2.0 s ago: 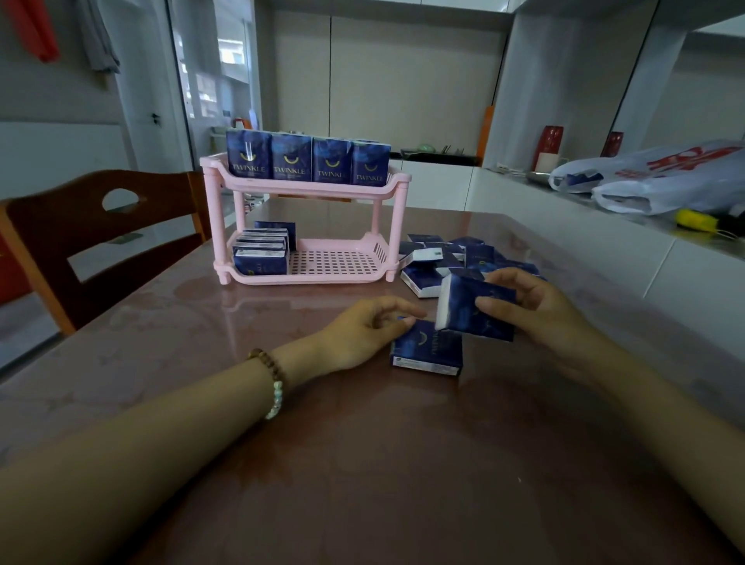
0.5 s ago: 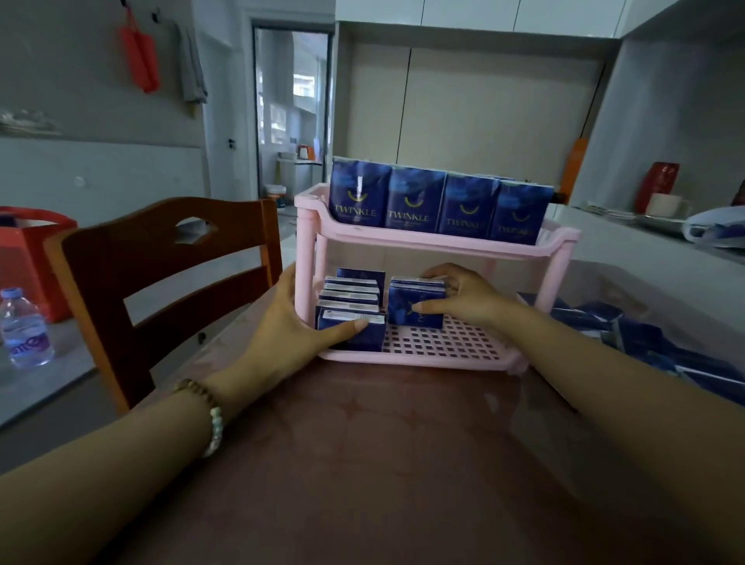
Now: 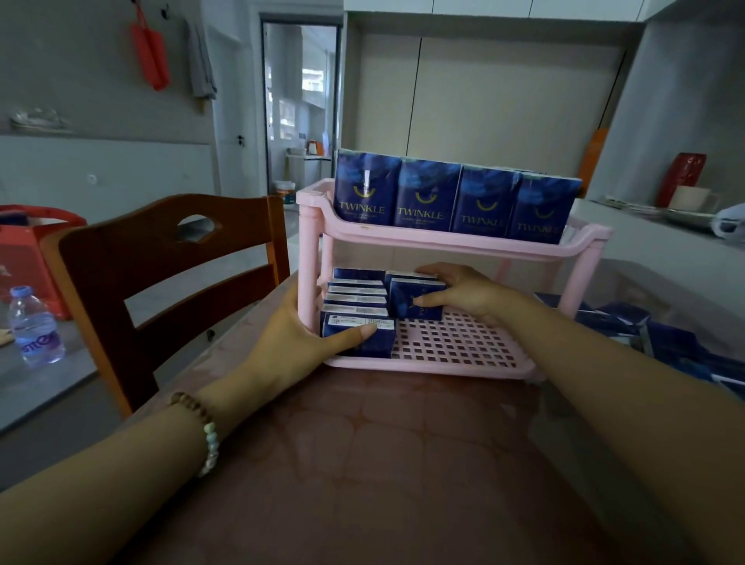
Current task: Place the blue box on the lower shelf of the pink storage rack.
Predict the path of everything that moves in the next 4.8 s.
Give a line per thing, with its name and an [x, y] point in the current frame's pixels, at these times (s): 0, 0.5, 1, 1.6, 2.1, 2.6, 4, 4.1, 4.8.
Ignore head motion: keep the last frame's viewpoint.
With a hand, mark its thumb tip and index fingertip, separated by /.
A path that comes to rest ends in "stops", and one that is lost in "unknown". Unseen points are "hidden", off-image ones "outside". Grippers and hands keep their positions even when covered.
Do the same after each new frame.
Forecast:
blue Twinkle tissue pack: hidden hidden outside outside outside outside [682, 475] [627, 404] [425, 295]
blue Twinkle tissue pack: hidden hidden hidden outside outside outside [667, 520] [610, 448] [422, 319]
left hand: [368, 334]/[342, 284] [364, 329]/[334, 274] [373, 410]/[307, 287] [701, 470]/[620, 379] outside/[699, 436] outside/[740, 458] [640, 528]/[631, 456] [583, 429]/[566, 383] [405, 374]/[384, 309]
right hand: [413, 304]/[413, 271] [414, 296]/[426, 257] [532, 406]/[502, 324] outside outside outside [704, 540]/[653, 449] [632, 458]/[604, 393] [428, 319]/[433, 291]

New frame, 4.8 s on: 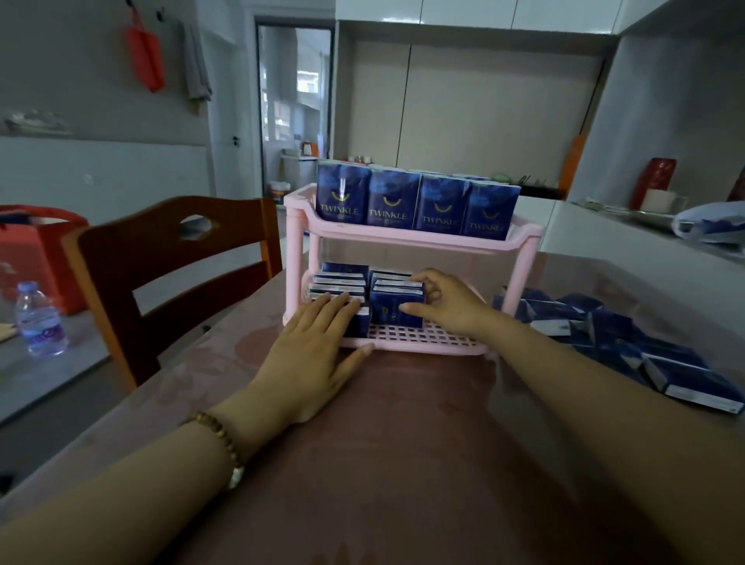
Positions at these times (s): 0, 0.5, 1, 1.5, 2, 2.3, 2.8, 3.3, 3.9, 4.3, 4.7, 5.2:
blue Twinkle tissue pack: hidden hidden hidden hidden hidden hidden [538, 302] [600, 360] [564, 416] [538, 405] [523, 370] [495, 338]
blue Twinkle tissue pack: hidden hidden hidden hidden hidden [596, 299] [603, 310] [690, 378] [651, 437] [636, 424] [644, 367] [512, 308]
blue Twinkle tissue pack: hidden hidden hidden [557, 373] [557, 373] [557, 373] [557, 373] [488, 405] [389, 449] stops
blue Twinkle tissue pack: hidden hidden hidden hidden hidden hidden [510, 313] [560, 376] [519, 421] [485, 459] stops
blue Twinkle tissue pack: hidden hidden hidden hidden hidden [543, 343] [560, 356] [642, 460] outside stops
blue Twinkle tissue pack: hidden hidden hidden hidden [611, 337] [611, 337] [622, 347] [718, 447] outside stops
blue Twinkle tissue pack: hidden hidden hidden hidden [669, 353] [669, 353] [685, 367] outside outside stops
blue Twinkle tissue pack: [693, 383] [693, 383] [693, 383] [693, 383] [693, 383] [693, 383] [693, 383] outside outside stops
blue Twinkle tissue pack: hidden hidden hidden [614, 377] [614, 377] [614, 377] [614, 377] [706, 553] outside stops
left hand: [372, 345]/[360, 296] [370, 343]/[360, 297] [372, 343]/[362, 293] [535, 359]/[520, 316] [628, 294]/[594, 273] [564, 297]/[546, 276] [568, 318]/[554, 298] [638, 395]/[636, 354] [579, 408]/[537, 359] [550, 407]/[525, 395] [538, 368]/[526, 367] [502, 280]/[517, 309]
right hand: [401, 306]/[407, 282] [398, 308]/[407, 272] [408, 306]/[419, 270] [596, 366]/[573, 333] [690, 296]/[652, 298] [623, 274]/[594, 287] [605, 291]/[578, 304] [707, 353]/[655, 357] [660, 393]/[620, 396] [620, 434]/[604, 398] [640, 362]/[635, 347] [516, 292]/[510, 306]

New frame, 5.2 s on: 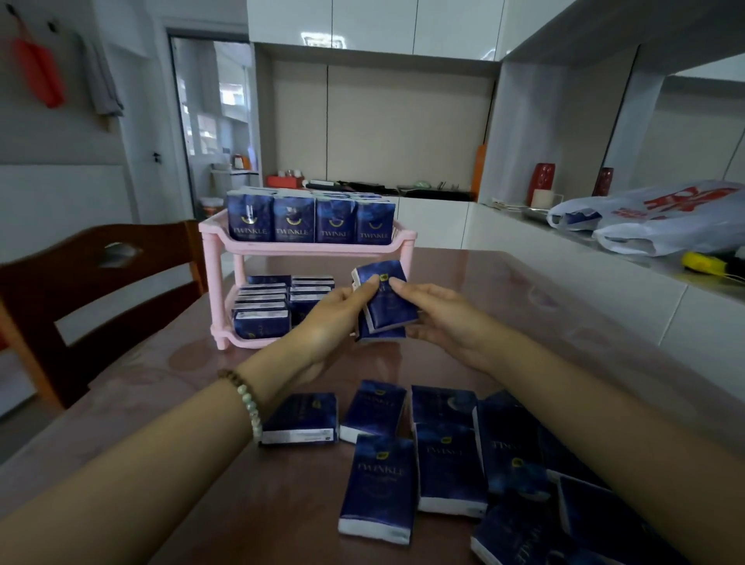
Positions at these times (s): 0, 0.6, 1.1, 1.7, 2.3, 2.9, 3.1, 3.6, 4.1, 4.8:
blue Twinkle tissue pack: [378, 320] [350, 291] [319, 303] [314, 304] stops
blue Twinkle tissue pack: [385, 296] [341, 298] [319, 319] stops
blue Twinkle tissue pack: [300, 418] [300, 418] [300, 418] [300, 418] [300, 418] [300, 408] [298, 392] [306, 365] [319, 346] [328, 279]
blue Twinkle tissue pack: [374, 411] [374, 411] [374, 411] [374, 411] [374, 411] [373, 410] [376, 406] [341, 365] [335, 327] [331, 286]
left hand: [377, 275]/[394, 297] [287, 302]/[282, 278] [285, 330]/[282, 299] [286, 331]/[293, 297] [322, 347]/[326, 336] [311, 418]/[300, 391] [309, 387]/[307, 387] [321, 328]/[322, 344] [327, 326]/[317, 327] [325, 280]/[322, 273]
right hand: [387, 284]/[390, 295] [345, 307]/[352, 289] [322, 325]/[322, 294] [318, 316]/[329, 297] [347, 341]/[347, 331] [373, 432]/[373, 399] [373, 428]/[370, 408] [352, 363]/[357, 345] [342, 336]/[340, 323] [354, 295]/[352, 280]

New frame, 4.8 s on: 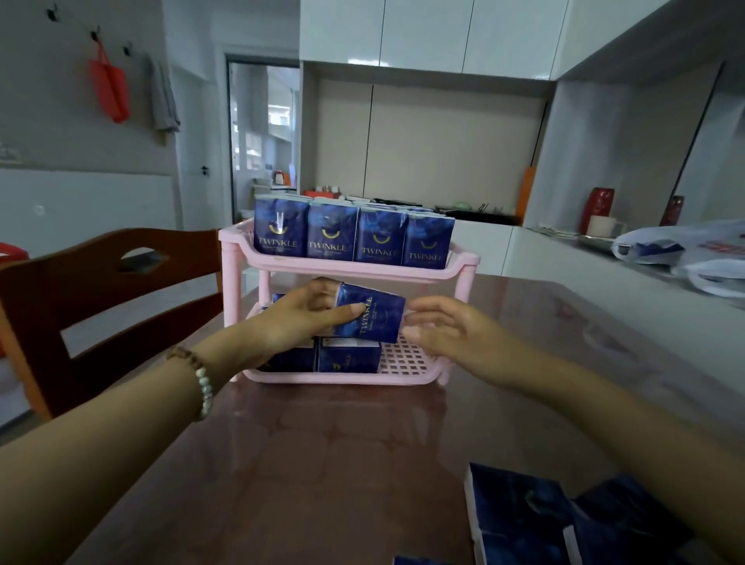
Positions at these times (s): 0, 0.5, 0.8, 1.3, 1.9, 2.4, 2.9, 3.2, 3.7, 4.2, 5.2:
blue Twinkle tissue pack: [365, 305] [387, 291] [407, 292] hidden hidden [395, 312] [393, 306] [390, 304] [391, 309] [392, 305] [393, 313]
blue Twinkle tissue pack: [369, 315] [382, 310] [401, 312] [398, 325] [399, 322] [394, 330] [390, 324] [387, 322] [389, 327] stops
left hand: [363, 307]/[359, 297] [380, 303]/[372, 284] [402, 301]/[393, 291] [398, 324]/[384, 308] [401, 313]/[391, 304] [400, 326]/[391, 309] [396, 323]/[392, 299] [393, 322]/[389, 298] [390, 324]/[384, 292] [391, 313]/[385, 299] [398, 327]/[391, 296]
right hand: [401, 331]/[397, 310] [455, 261]/[449, 248] [453, 261]/[446, 251] [452, 265]/[445, 255] [450, 266]/[446, 255] [449, 267]/[445, 256] stops

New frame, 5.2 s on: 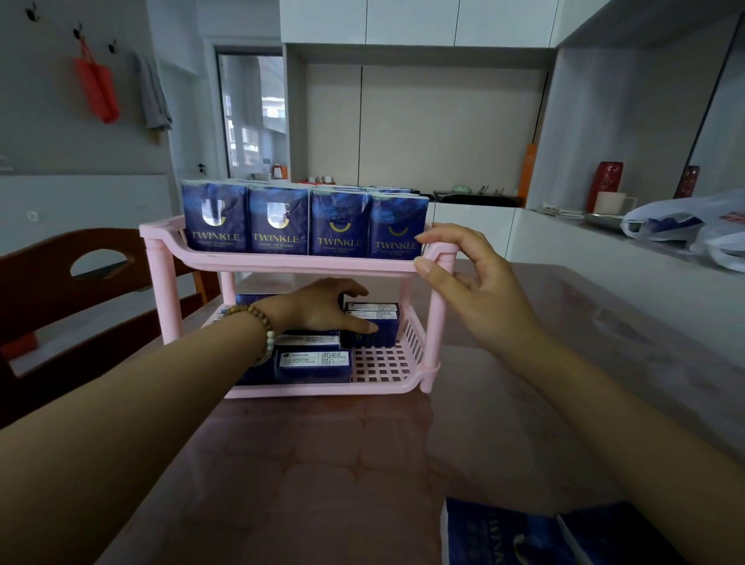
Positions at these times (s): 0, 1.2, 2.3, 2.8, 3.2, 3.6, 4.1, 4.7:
blue Twinkle tissue pack: [372, 310] [382, 290] [373, 312] [374, 332] stops
blue Twinkle tissue pack: [371, 328] [381, 310] [373, 331] [377, 357] stops
blue Twinkle tissue pack: hidden hidden hidden outside outside outside [350, 529] [341, 459]
blue Twinkle tissue pack: hidden hidden hidden outside outside outside outside [362, 485]
left hand: [377, 326]/[370, 291] [390, 309]/[384, 279] [379, 325]/[375, 284] [396, 395]/[399, 326] outside/[434, 547] outside [330, 561]/[329, 529] [338, 425]/[347, 453]
right hand: [418, 261]/[418, 239] [417, 263]/[416, 241] [416, 264]/[415, 238] [479, 316]/[478, 252] outside/[450, 515] outside outside [350, 522]/[354, 463]

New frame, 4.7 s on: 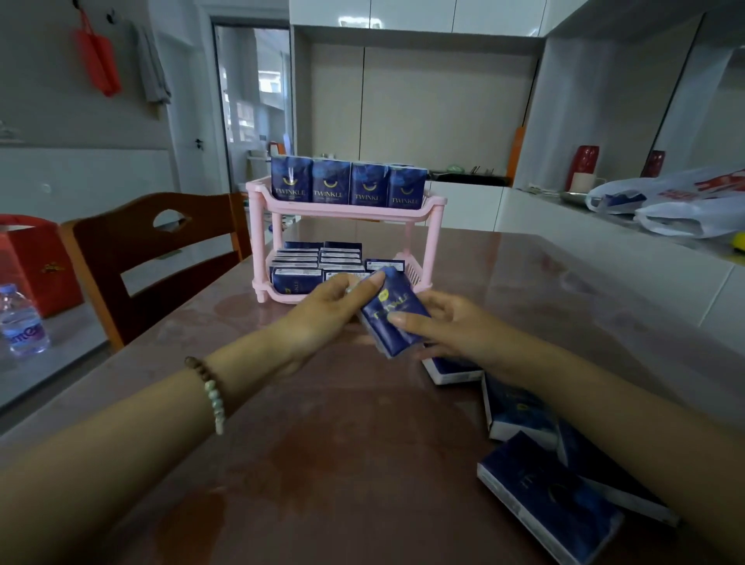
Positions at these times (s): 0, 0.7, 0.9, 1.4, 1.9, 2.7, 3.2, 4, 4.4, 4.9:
blue Twinkle tissue pack: [385, 266] [385, 266] [387, 265] [387, 267] [389, 265] [366, 258] [386, 247] stops
blue Twinkle tissue pack: [389, 283] [389, 283] [389, 283] [390, 284] [391, 283] [368, 269] [386, 251] stops
blue Twinkle tissue pack: [375, 319] [485, 225] [470, 237] [424, 246] [402, 245] [394, 244] [388, 254] [384, 257] [382, 254] [389, 253]
blue Twinkle tissue pack: [392, 311] [496, 230] [479, 239] [434, 248] [407, 248] [398, 257] [388, 270] [384, 275] [384, 272] [389, 270]
left hand: [383, 275]/[384, 300] [395, 248]/[393, 246] [399, 261]/[393, 257] [391, 279]/[388, 269] [391, 287]/[394, 267] [375, 251]/[379, 247] [389, 234]/[380, 239] [388, 259]/[381, 240] [387, 255]/[373, 239] [433, 311]/[428, 295]
right hand: [389, 319]/[387, 305] [503, 235]/[492, 231] [485, 244]/[476, 241] [437, 247]/[428, 245] [412, 248]/[405, 243] [407, 256]/[397, 242] [390, 273]/[401, 248] [398, 274]/[400, 252] [416, 263]/[418, 246] [511, 299]/[491, 291]

